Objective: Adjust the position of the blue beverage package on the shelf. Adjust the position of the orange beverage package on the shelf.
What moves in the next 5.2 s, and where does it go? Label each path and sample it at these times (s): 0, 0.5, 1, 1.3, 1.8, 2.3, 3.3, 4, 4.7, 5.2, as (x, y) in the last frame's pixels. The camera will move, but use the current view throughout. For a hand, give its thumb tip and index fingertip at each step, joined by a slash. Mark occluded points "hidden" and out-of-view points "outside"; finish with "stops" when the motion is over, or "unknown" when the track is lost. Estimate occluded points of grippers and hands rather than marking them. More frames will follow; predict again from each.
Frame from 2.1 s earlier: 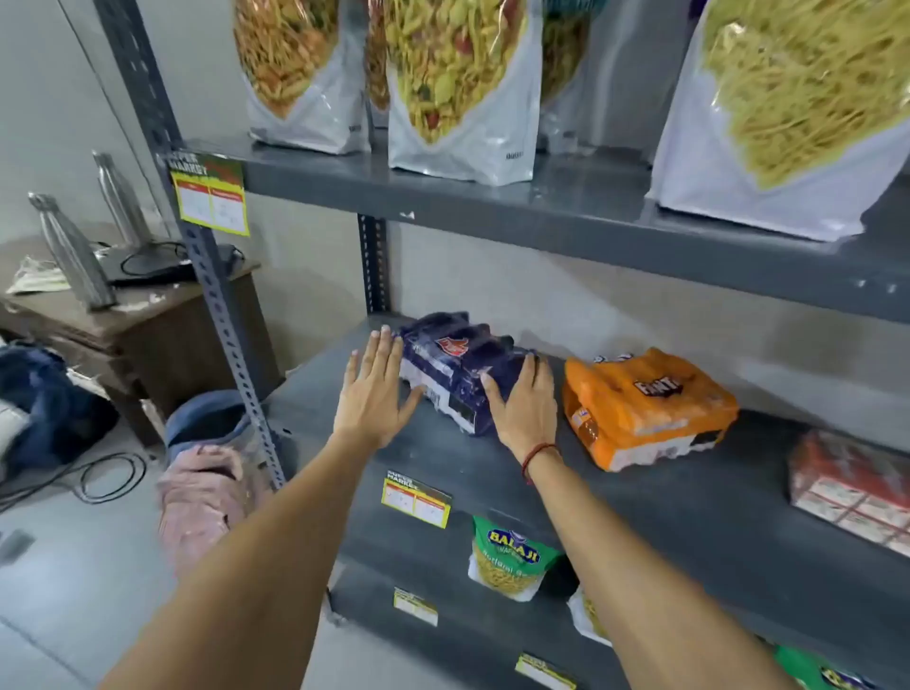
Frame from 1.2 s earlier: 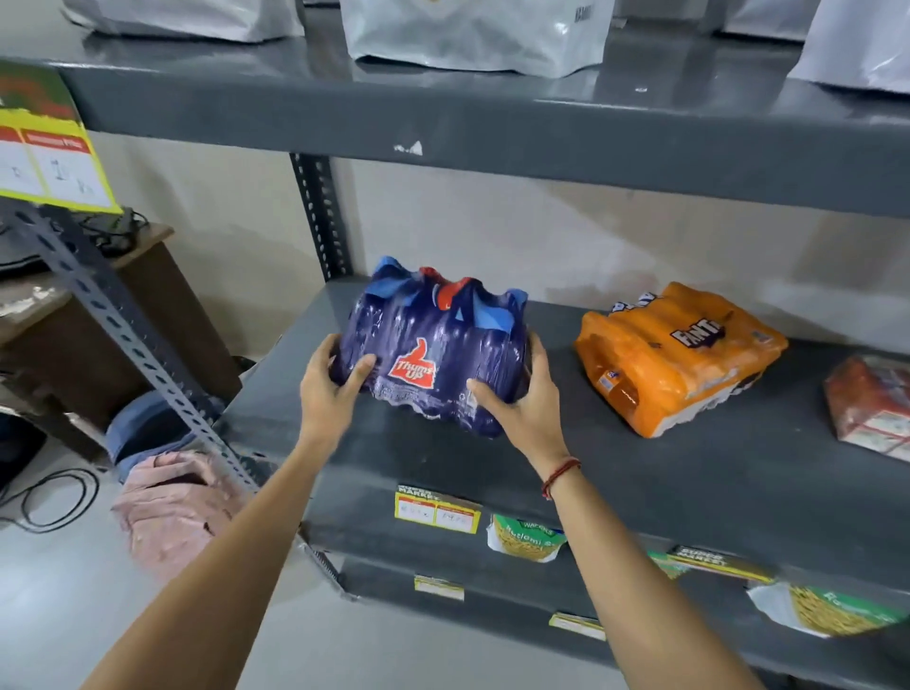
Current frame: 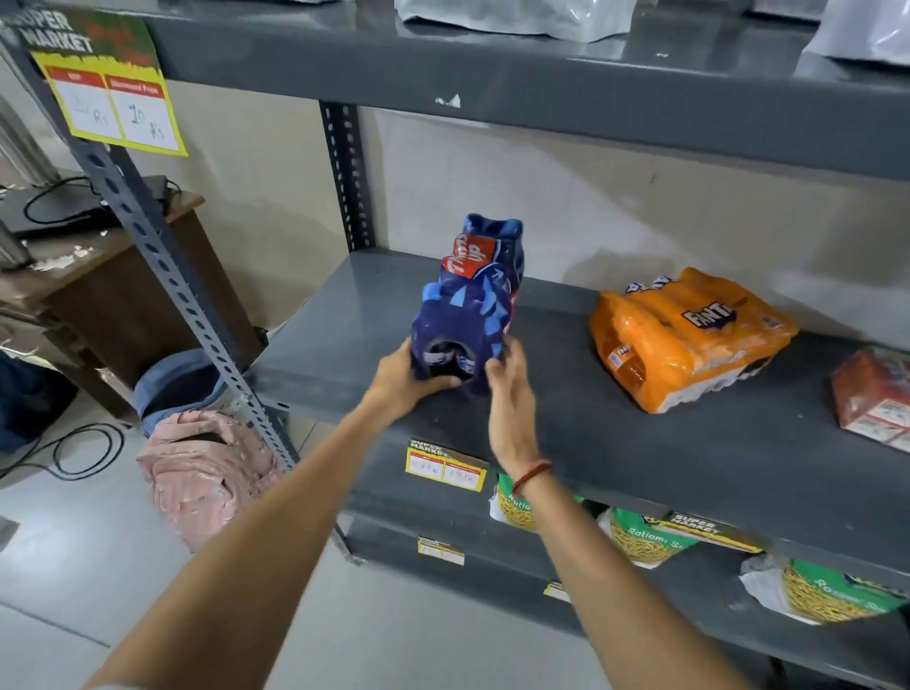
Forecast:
blue Thums Up bottle pack: (468, 306) (466, 301) (453, 299) (431, 312) (398, 339) (394, 344) stops
orange Fanta bottle pack: (690, 339) (690, 339) (690, 339) (690, 339) (690, 339) (690, 339) (684, 339) (695, 340) (710, 372) (728, 378)
left hand: (459, 382)/(434, 347) (445, 352)/(402, 317) (401, 329)/(389, 310) (373, 339)/(358, 317) (335, 372)/(320, 345) (333, 376)/(320, 349) (634, 338)/(589, 320) (696, 347)/(643, 324) (673, 414)/(635, 370) (838, 481)/(742, 405)
right hand: (485, 358)/(494, 333) (507, 333)/(544, 303) (490, 345)/(523, 322) (462, 365)/(499, 345) (434, 401)/(473, 372) (435, 404)/(472, 375) (721, 330)/(726, 318) (796, 352)/(806, 351) (776, 456)/(813, 452) outside/(870, 338)

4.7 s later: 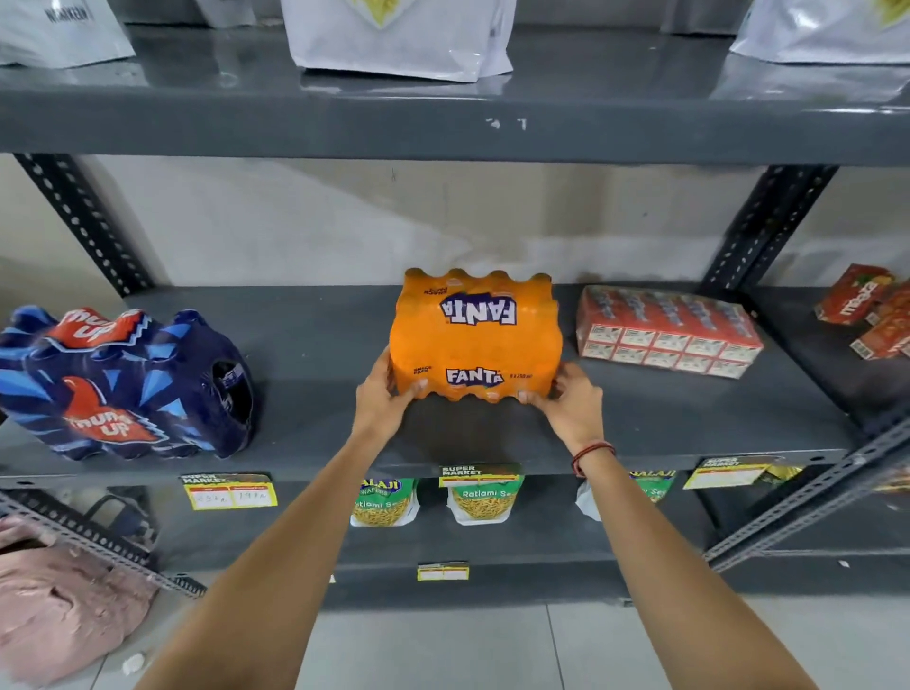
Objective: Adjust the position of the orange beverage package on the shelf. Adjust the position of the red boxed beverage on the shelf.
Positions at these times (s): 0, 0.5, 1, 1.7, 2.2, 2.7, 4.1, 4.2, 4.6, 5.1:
orange Fanta bottle pack: (475, 336) (475, 338) (473, 331) (429, 341) (430, 340) (422, 367) (395, 380) stops
red Maaza juice box pack: (667, 331) (667, 331) (667, 331) (667, 331) (667, 331) (667, 331) (667, 328) (664, 328) (655, 329) (662, 358)
left hand: (428, 381)/(400, 350) (534, 400)/(466, 358) (507, 425)/(440, 335) (341, 372)/(335, 364) (385, 376)/(357, 350) (362, 410)/(337, 378) (635, 320)/(613, 313) (634, 316)/(590, 307) (617, 321)/(598, 330) (607, 381)/(583, 355)
right hand: (515, 393)/(545, 381) (564, 278)/(558, 280) (527, 345)/(530, 344) (413, 391)/(425, 372) (465, 356)/(505, 329) (476, 396)/(505, 372) (743, 335)/(752, 335) (748, 328)/(765, 327) (742, 339)/(741, 342) (731, 403)/(756, 394)

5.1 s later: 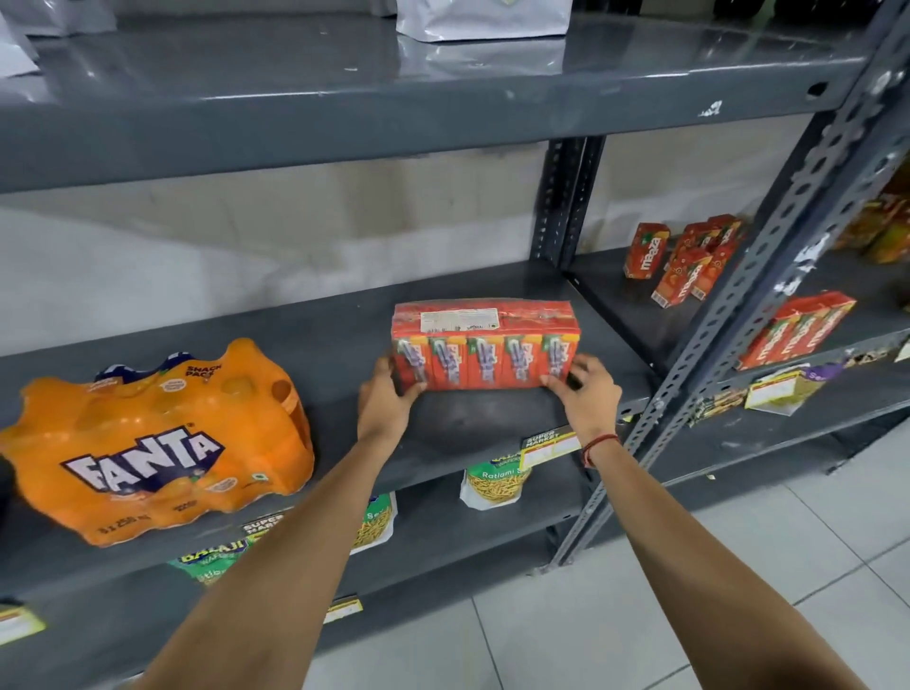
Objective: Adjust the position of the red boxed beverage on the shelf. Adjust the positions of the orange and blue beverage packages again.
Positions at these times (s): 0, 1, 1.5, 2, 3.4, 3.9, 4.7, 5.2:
red Maaza juice box pack: (485, 344) (490, 340) (451, 336) (447, 334) (479, 377) (524, 368) (554, 356) (554, 356)
left hand: (425, 383)/(401, 360) (517, 418)/(478, 344) (437, 397)/(396, 364) (410, 370)/(378, 347) (425, 438)/(397, 410) (459, 426)/(437, 393) (332, 485)/(326, 461) (91, 514)/(65, 487)
right hand: (540, 378)/(563, 364) (554, 370)/(522, 395) (513, 317)/(520, 312) (491, 297)/(512, 296) (542, 366)/(554, 368) (590, 355)/(604, 357) (527, 401)/(541, 383) (236, 471)/(285, 414)

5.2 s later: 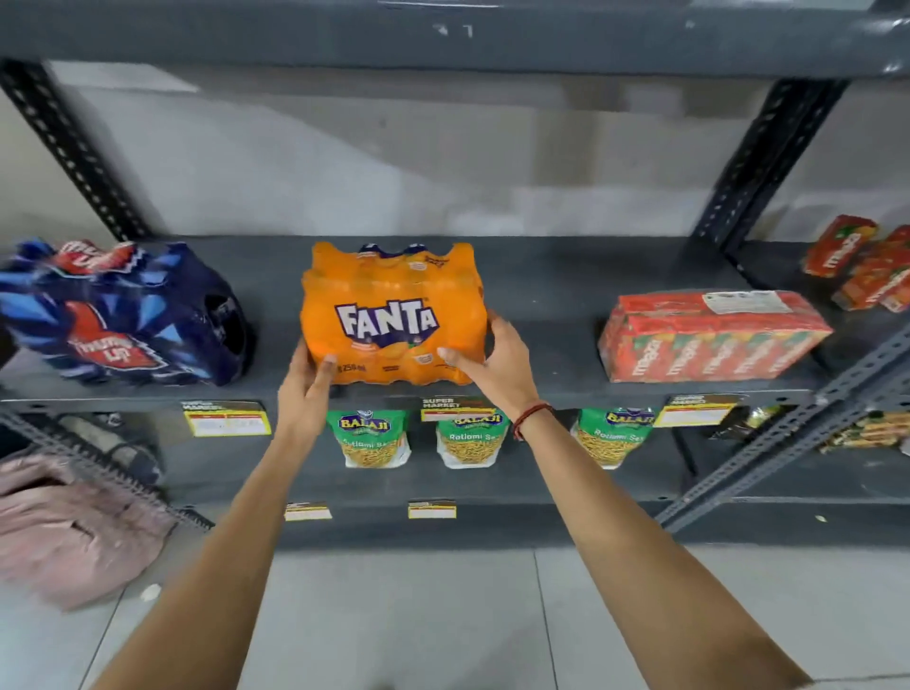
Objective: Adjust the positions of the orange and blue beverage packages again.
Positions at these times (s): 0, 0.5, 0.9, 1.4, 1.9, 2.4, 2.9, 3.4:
blue Thums Up bottle pack: (124, 316) (124, 316) (124, 316) (124, 316) (123, 314) (174, 316) (193, 314) (186, 317)
orange Fanta bottle pack: (392, 314) (438, 316) (454, 315) stops
left hand: (335, 353)/(313, 331) (381, 355)/(362, 334) (394, 357)/(369, 335) (195, 376)/(196, 369) (6, 330)/(51, 327) (102, 335)/(111, 337) (127, 336)/(132, 339) (126, 344)/(114, 348)
right hand: (440, 348)/(475, 317) (488, 351)/(515, 321) (504, 351)/(533, 323) (371, 336)/(390, 318) (183, 356)/(224, 327) (234, 357)/(261, 335) (253, 356)/(279, 334) (257, 359)/(285, 341)

